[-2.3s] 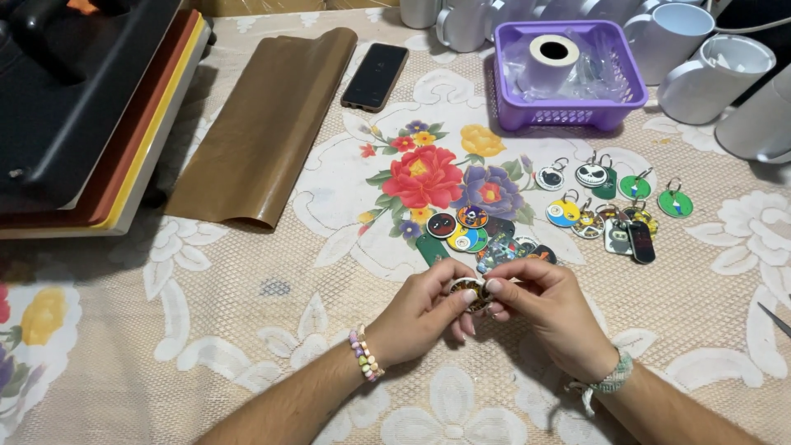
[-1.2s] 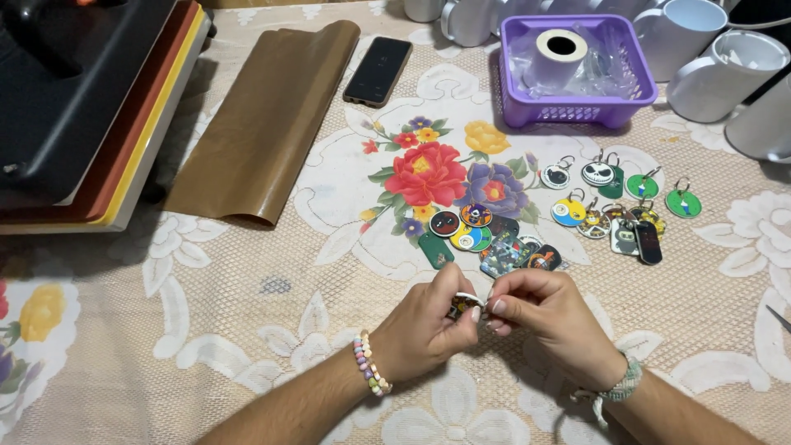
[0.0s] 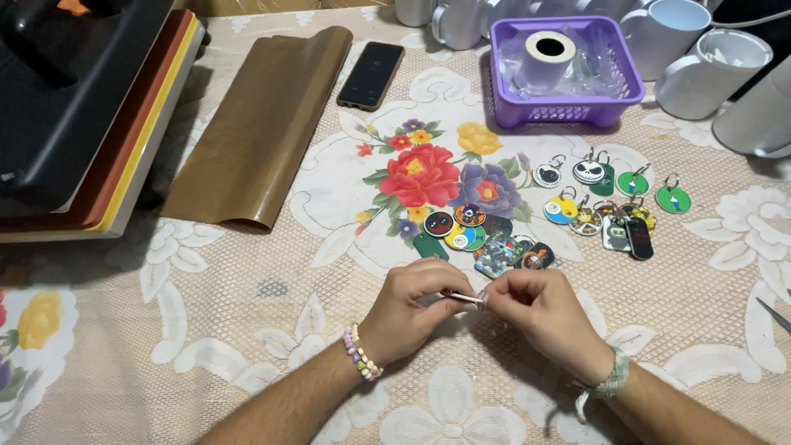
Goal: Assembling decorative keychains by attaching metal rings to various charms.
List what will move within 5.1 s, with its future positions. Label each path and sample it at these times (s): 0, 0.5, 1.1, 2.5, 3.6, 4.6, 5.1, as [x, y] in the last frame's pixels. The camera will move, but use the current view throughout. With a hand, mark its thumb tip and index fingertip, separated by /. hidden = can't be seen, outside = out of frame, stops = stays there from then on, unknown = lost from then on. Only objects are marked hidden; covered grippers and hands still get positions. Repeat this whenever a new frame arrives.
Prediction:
round yellow and brown patterned charm: [461, 298] [463, 294] [463, 300] hidden hidden hidden [682, 218]
white tape roll: [549, 56] [549, 56] [549, 56] [549, 56] [553, 42] outside outside
left hand: [475, 301]/[473, 299] [475, 301]/[472, 293] [475, 306]/[475, 295] [468, 288]/[470, 285] [506, 90]/[492, 87] [507, 82]/[490, 87] [509, 80]/[491, 85]
right hand: [484, 298]/[483, 310] [482, 298]/[478, 296] [487, 292]/[491, 300] [573, 114]/[568, 99] [521, 67]/[546, 29] [507, 58]/[504, 65] [513, 53]/[512, 57]

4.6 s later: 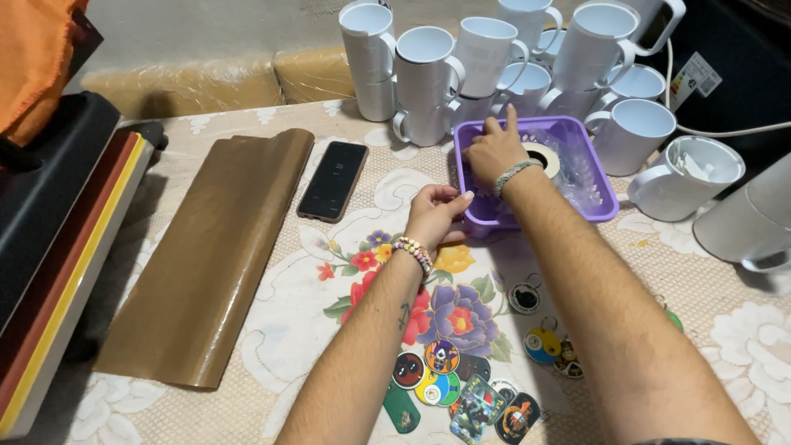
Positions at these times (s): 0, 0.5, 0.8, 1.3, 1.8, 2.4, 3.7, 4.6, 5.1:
dark green tag charm: [400, 409] [400, 409] [400, 409] [400, 409] [400, 409] [400, 409] [400, 409] [393, 405] [401, 429]
metal split ring: hidden hidden hidden [488, 123] [491, 159] [486, 169] [476, 442] [442, 419] [434, 441]
left hand: [473, 196]/[456, 195] [474, 195]/[457, 194] [473, 197]/[456, 195] [472, 196]/[452, 195] [487, 174]/[483, 158] [487, 173]/[481, 163] [477, 438]/[472, 441] [410, 423]/[386, 380] [425, 438]/[429, 424]
right hand: [473, 157]/[471, 160] [479, 150]/[478, 151] [477, 151]/[477, 151] [485, 134]/[489, 124] [484, 178]/[485, 167] [486, 189]/[487, 169] outside/[484, 428] [447, 421]/[447, 398] outside/[441, 429]

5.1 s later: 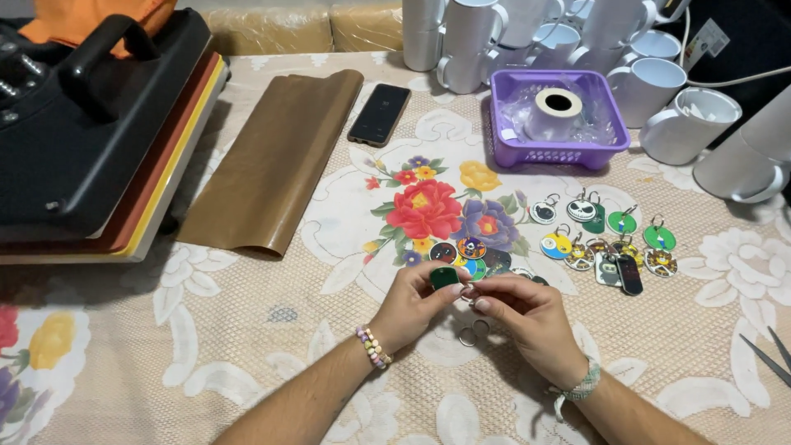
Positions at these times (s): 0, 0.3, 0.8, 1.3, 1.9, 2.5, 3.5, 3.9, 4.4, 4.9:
dark green tag charm: [444, 278] [442, 273] [466, 291] [463, 292] [462, 300] [462, 307] [474, 308] [460, 294] [464, 298] [462, 286]
metal split ring: [468, 293] [480, 287] [485, 295] [483, 297] [480, 301] [473, 306] [485, 300] [481, 297] [486, 299] [492, 289]
left hand: [463, 288]/[466, 280] [459, 279]/[452, 268] [468, 296]/[473, 297] [471, 296]/[476, 294] [475, 309]/[472, 306] [470, 320]/[452, 315] [478, 307]/[486, 300] [473, 294]/[476, 291] [477, 300]/[478, 295] [464, 288]/[463, 274]
right hand: [480, 304]/[475, 285] [486, 305]/[492, 266] [491, 291]/[486, 282] [489, 295]/[481, 286] [487, 301]/[479, 292] [480, 303]/[474, 299] [487, 299]/[487, 311] [485, 299]/[483, 290] [485, 301]/[484, 307] [502, 271]/[496, 279]

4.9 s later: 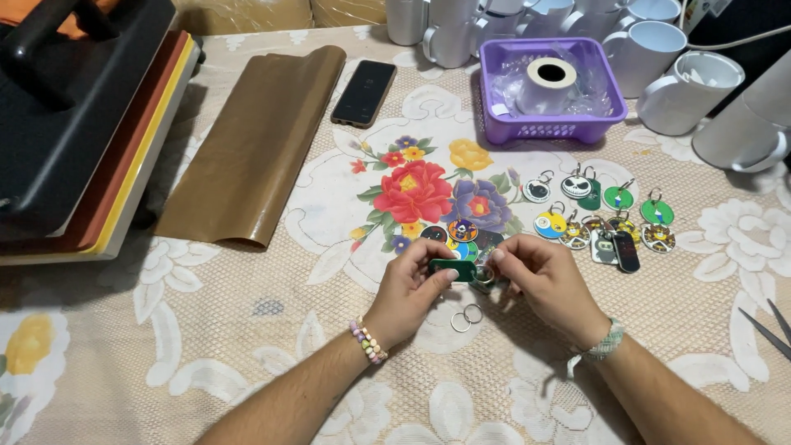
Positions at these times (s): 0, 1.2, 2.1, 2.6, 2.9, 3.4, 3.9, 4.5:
dark green tag charm: [454, 269] [520, 210] stops
multicolored rectangular charm: [490, 261] [490, 261] [486, 268] [456, 278] [462, 281] [457, 288] [451, 291] [452, 302]
metal split ring: [484, 272] [536, 193] stops
metal split ring: [472, 314] [475, 317] [505, 253] [483, 274] [481, 276] [477, 285] [471, 287] [470, 297]
left hand: [455, 272]/[454, 257] [455, 280]/[458, 267] [487, 286]/[481, 270] [469, 280]/[470, 282] [472, 285]/[476, 274] [472, 293]/[464, 288] [463, 301]/[452, 294] [460, 312]/[447, 304]
right hand: [495, 252]/[489, 261] [480, 325]/[478, 313] [508, 251]/[503, 241] [490, 275]/[485, 266] [486, 277]/[479, 267] [482, 281]/[476, 278] [484, 295]/[477, 281] [478, 298]/[475, 291]

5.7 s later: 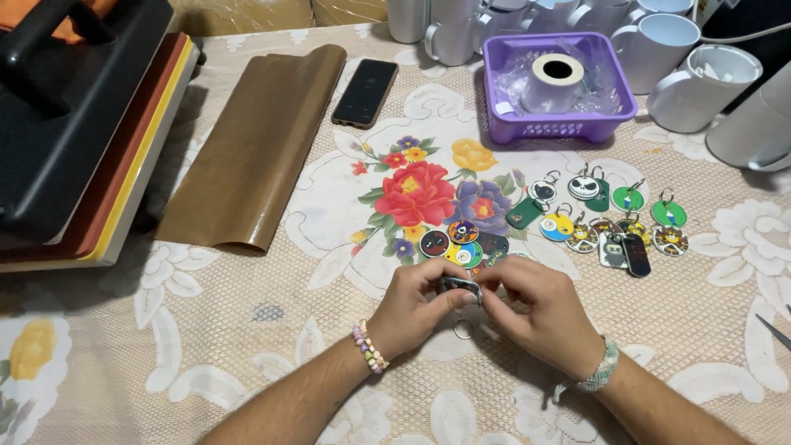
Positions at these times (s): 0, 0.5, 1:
multicolored rectangular charm: [460, 287] [517, 260] [502, 266]
metal split ring: [480, 290] [531, 238] hidden
left hand: [474, 296]/[471, 285] [464, 284]/[465, 267] [465, 300]/[466, 294]
right hand: [481, 293]/[476, 286] [537, 235]/[536, 235] [535, 297]/[531, 275]

